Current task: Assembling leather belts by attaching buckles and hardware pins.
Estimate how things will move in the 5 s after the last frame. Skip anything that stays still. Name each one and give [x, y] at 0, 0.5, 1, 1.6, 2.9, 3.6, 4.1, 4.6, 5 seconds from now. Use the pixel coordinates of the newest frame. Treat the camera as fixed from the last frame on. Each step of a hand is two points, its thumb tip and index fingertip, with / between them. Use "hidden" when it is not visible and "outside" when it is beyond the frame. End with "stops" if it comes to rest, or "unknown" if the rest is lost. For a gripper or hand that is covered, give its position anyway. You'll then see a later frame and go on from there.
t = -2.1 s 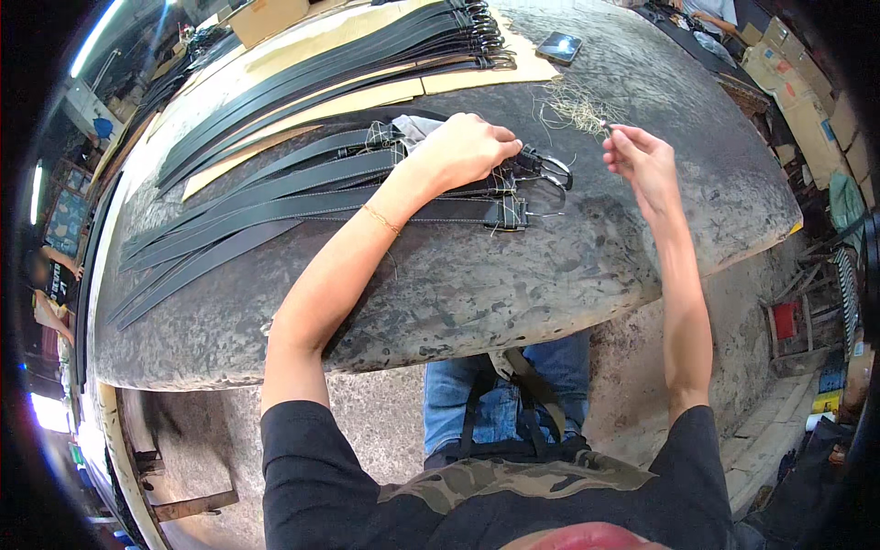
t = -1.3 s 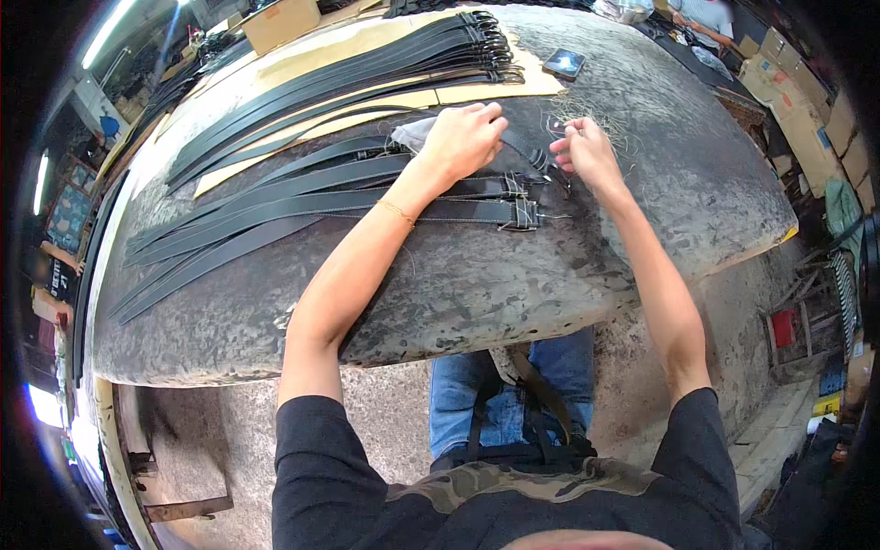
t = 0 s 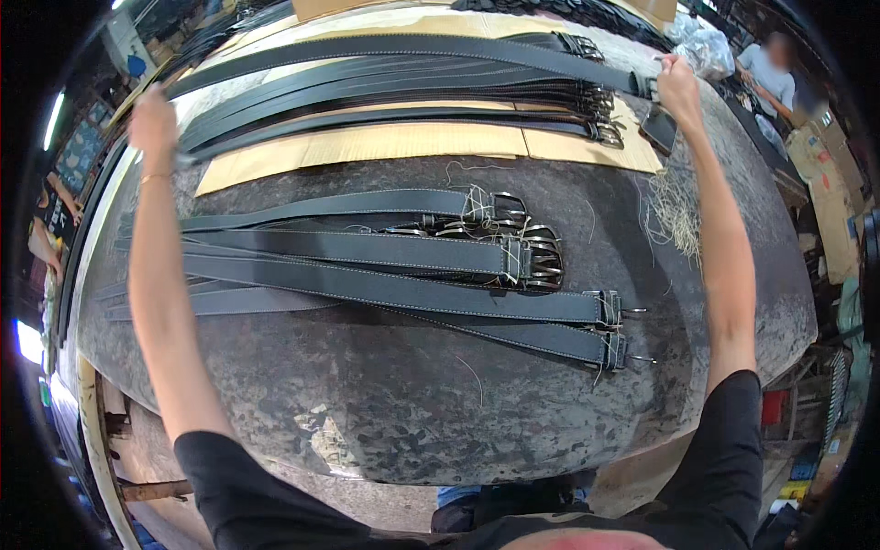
black leather belt with buckle: [406, 45] [425, 76] [408, 80] hidden hidden hidden hidden hidden hidden
grey cloth rag: [179, 157] [195, 156] [408, 122] [497, 115] [504, 124] [478, 104] [401, 154] [332, 173] [342, 306]
small green thread-burning stick with glowing tip: [660, 59] [660, 86] [697, 112] [715, 175] [724, 174] [732, 179] [726, 177] [735, 182] [743, 187]
left hand: [161, 99]/[157, 93] [152, 112]/[141, 107] [468, 97]/[458, 82] [531, 118]/[529, 98] [534, 131]/[542, 99] [536, 112]/[531, 93] [420, 119]/[414, 116] [342, 122]/[338, 120] [407, 179]/[383, 183]
right hand: [668, 59]/[668, 62] [649, 79]/[655, 81] [702, 114]/[696, 115] [726, 181]/[719, 178] [733, 183]/[729, 176] [738, 182]/[734, 177] [732, 181]/[727, 177] [741, 186]/[736, 180] [748, 192]/[741, 183]

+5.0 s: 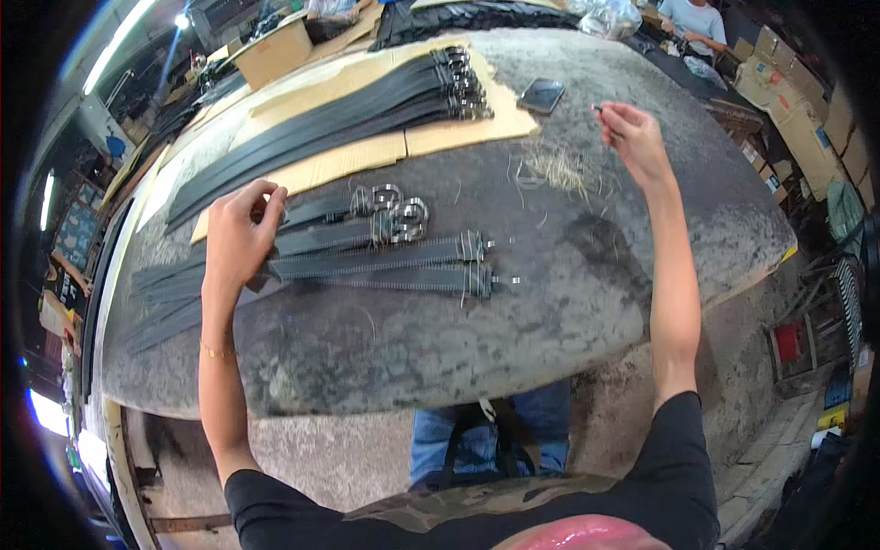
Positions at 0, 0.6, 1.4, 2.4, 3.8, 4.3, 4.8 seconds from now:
grey cloth rag: [261, 272] [400, 485] [368, 308] [298, 358] [353, 277] [371, 287] [390, 296]
small green thread-burning stick with glowing tip: [598, 107] [607, 113] [613, 118] [580, 126] [593, 125] stops
black stitched belt with buckle and loose threads: [330, 279] [330, 279] [330, 279] [330, 279] [319, 281] [295, 297] [292, 288]
left hand: [282, 191]/[274, 198] outside [457, 293]/[455, 260] [376, 310]/[369, 308] [439, 308]/[432, 276] [423, 337]/[458, 294] [471, 361]/[460, 331]
right hand: [604, 108]/[597, 105] [608, 117]/[608, 113] [617, 121]/[614, 116] [590, 128]/[588, 124] [602, 125]/[600, 118] stops

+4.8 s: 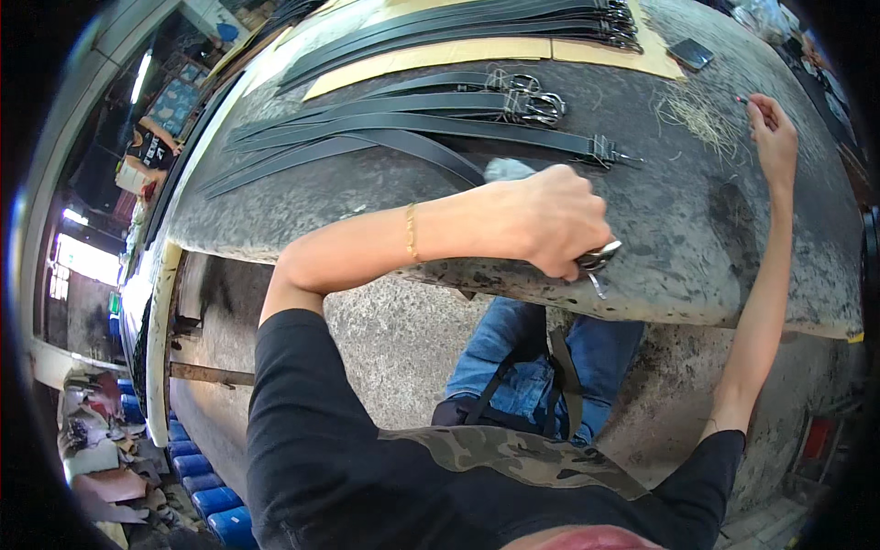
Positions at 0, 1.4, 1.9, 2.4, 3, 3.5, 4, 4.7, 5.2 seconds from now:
grey cloth rag: [509, 172] [439, 128] [471, 109] [353, 145] [375, 117] [444, 151] [492, 166] [489, 234] [493, 238]
small green thread-burning stick with glowing tip: [743, 99] [741, 101] [747, 103] [739, 102] [729, 109] [722, 103] [736, 111] [775, 326] [761, 321]
black stitched belt with buckle and loose threads: [406, 142] [460, 166] stops
black stitched belt with buckle and loose threads: [385, 104] [385, 104] [404, 117] [446, 126] stops
black stitched belt with buckle and loose threads: [378, 91] [378, 91] [378, 91] [374, 93] [346, 102] [413, 166] [439, 174] [488, 192] [488, 192]
left hand: [570, 268]/[569, 233] [477, 115]/[487, 88] [544, 159]/[555, 125] [408, 89]/[407, 71] [431, 89]/[431, 67] [492, 210]/[499, 192] [550, 246]/[561, 218] [505, 271]/[515, 238] [509, 270]/[511, 232]
right hand: [752, 103]/[750, 98] [745, 102]/[743, 99] [747, 106]/[745, 103] [743, 104]/[741, 100] [738, 111]/[738, 108] [730, 105]/[732, 104] [743, 113]/[741, 107] [767, 334]/[773, 332] [757, 332]/[763, 329]

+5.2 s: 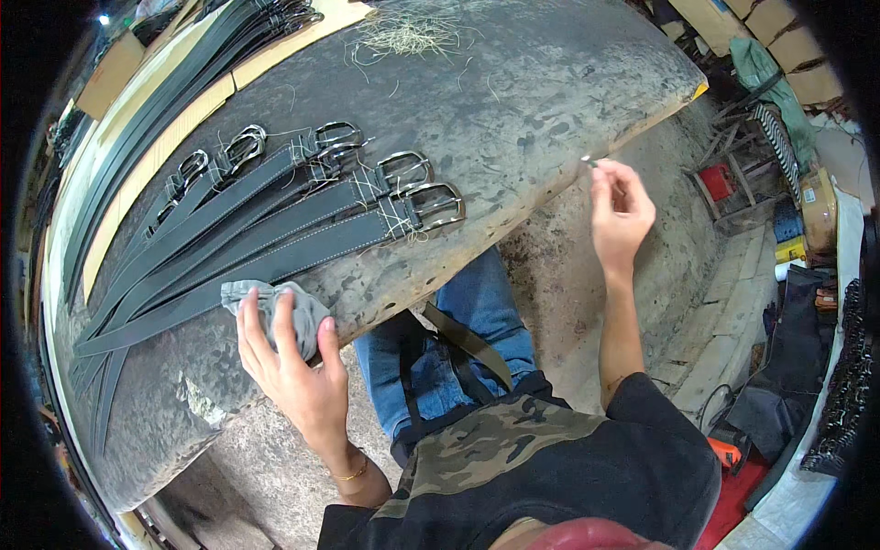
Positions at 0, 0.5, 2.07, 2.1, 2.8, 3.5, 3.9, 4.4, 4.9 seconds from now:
grey cloth rag: [282, 313] [351, 275] [292, 188] [292, 190] [303, 207] [303, 206] [296, 200] [289, 208] [282, 217]
small green thread-burning stick with glowing tip: [590, 161] [575, 161] [492, 125] [476, 131] [418, 200] [419, 199] [425, 182] [430, 150] [438, 146]
left hand: [320, 325]/[290, 295] [381, 299]/[372, 278] [378, 202]/[384, 196] [379, 204]/[382, 197] [385, 227]/[385, 215] [383, 226]/[385, 213] [374, 210]/[376, 201] [378, 31]/[373, 31] [293, 141]/[278, 146]
right hand: [593, 173]/[598, 165] [585, 171]/[613, 194] [509, 133]/[503, 119] [490, 140]/[485, 126] [429, 204]/[433, 195] [428, 201]/[432, 192] [431, 187]/[434, 181] [441, 153]/[440, 146] [450, 151]/[448, 140]

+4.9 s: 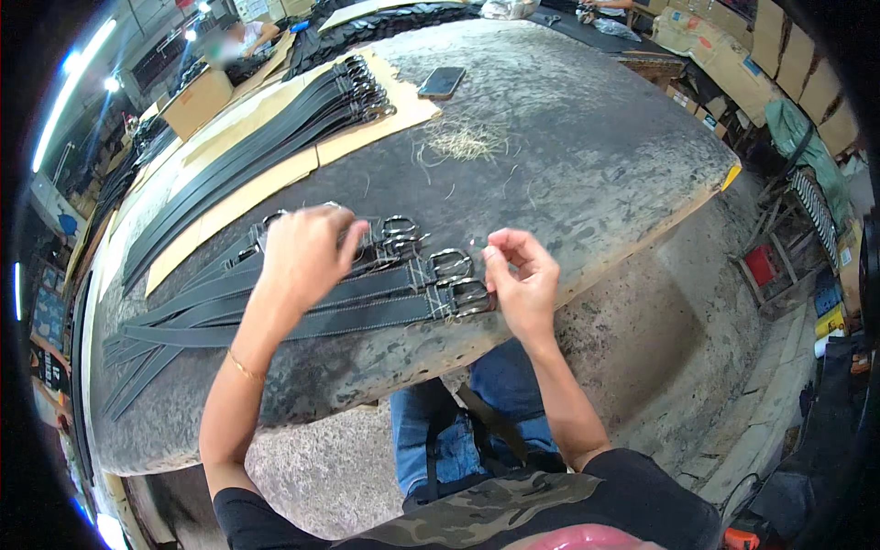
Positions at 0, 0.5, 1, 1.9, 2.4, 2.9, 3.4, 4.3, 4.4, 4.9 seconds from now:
grey cloth rag: [348, 282] [342, 287] [350, 286] [351, 290] [351, 289] [348, 286] [365, 149] [364, 285] [364, 283] [365, 291]
small green thread-burning stick with glowing tip: [480, 243] [485, 234] [463, 266] [440, 315] [440, 314] [449, 302] [483, 254] [508, 242] [497, 248] [510, 238]
left hand: [365, 224]/[352, 224] [439, 324]/[424, 301] [417, 325]/[417, 313] [416, 334]/[414, 318] [416, 332]/[414, 317] [411, 325]/[411, 315] [440, 140]/[434, 139] [443, 322]/[452, 309] [440, 318]/[445, 308] [449, 316]/[443, 315]
right hand: [489, 248]/[489, 239] [491, 243]/[492, 229] [473, 270]/[471, 256] [455, 311]/[444, 301] [453, 311]/[444, 301] [458, 298]/[450, 291] [493, 255]/[490, 242] [516, 248]/[515, 235] [507, 252]/[505, 240] [517, 244]/[515, 232]

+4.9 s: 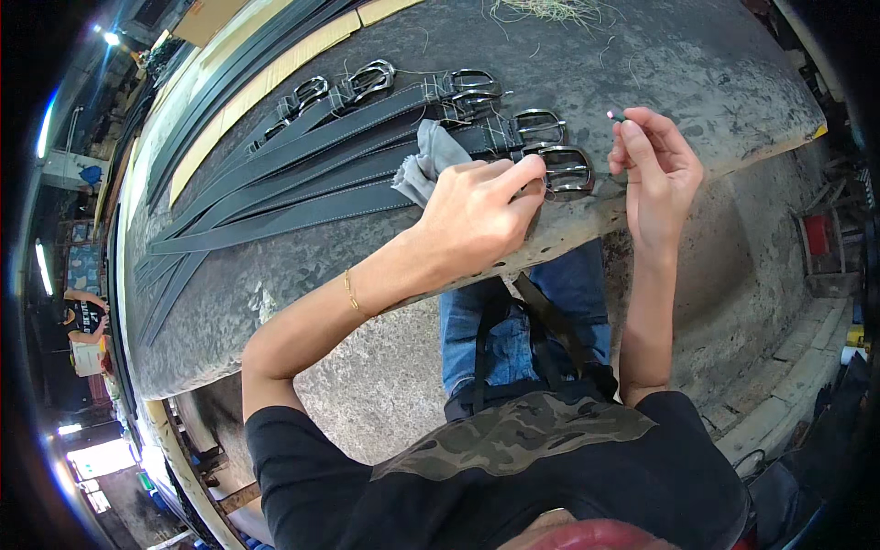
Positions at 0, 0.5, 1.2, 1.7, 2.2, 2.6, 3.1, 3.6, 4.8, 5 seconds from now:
grey cloth rag: [429, 162] [423, 161] [423, 161] [415, 162] [409, 174] [417, 184] [426, 188] [429, 187] [407, 178] [414, 178]
small green thread-burning stick with glowing tip: [617, 117] [593, 122] [599, 112] [599, 111] [552, 139] [516, 150] [521, 162] [522, 162] [598, 132] [630, 115]
left hand: [534, 199]/[528, 198] [520, 165]/[516, 155] [528, 199]/[531, 188] [506, 196]/[531, 171] [502, 212]/[533, 185] [512, 226]/[534, 187] [518, 230]/[534, 192] [517, 230]/[535, 192] [527, 205]/[539, 153] [534, 215]/[545, 184]
right hand: [627, 125]/[623, 111] [604, 126]/[600, 115] [615, 124]/[606, 108] [611, 123]/[601, 107] [565, 142]/[559, 131] [529, 143]/[513, 136] [536, 152]/[514, 144] [536, 152]/[514, 146] [610, 135]/[604, 118] [643, 121]/[633, 103]

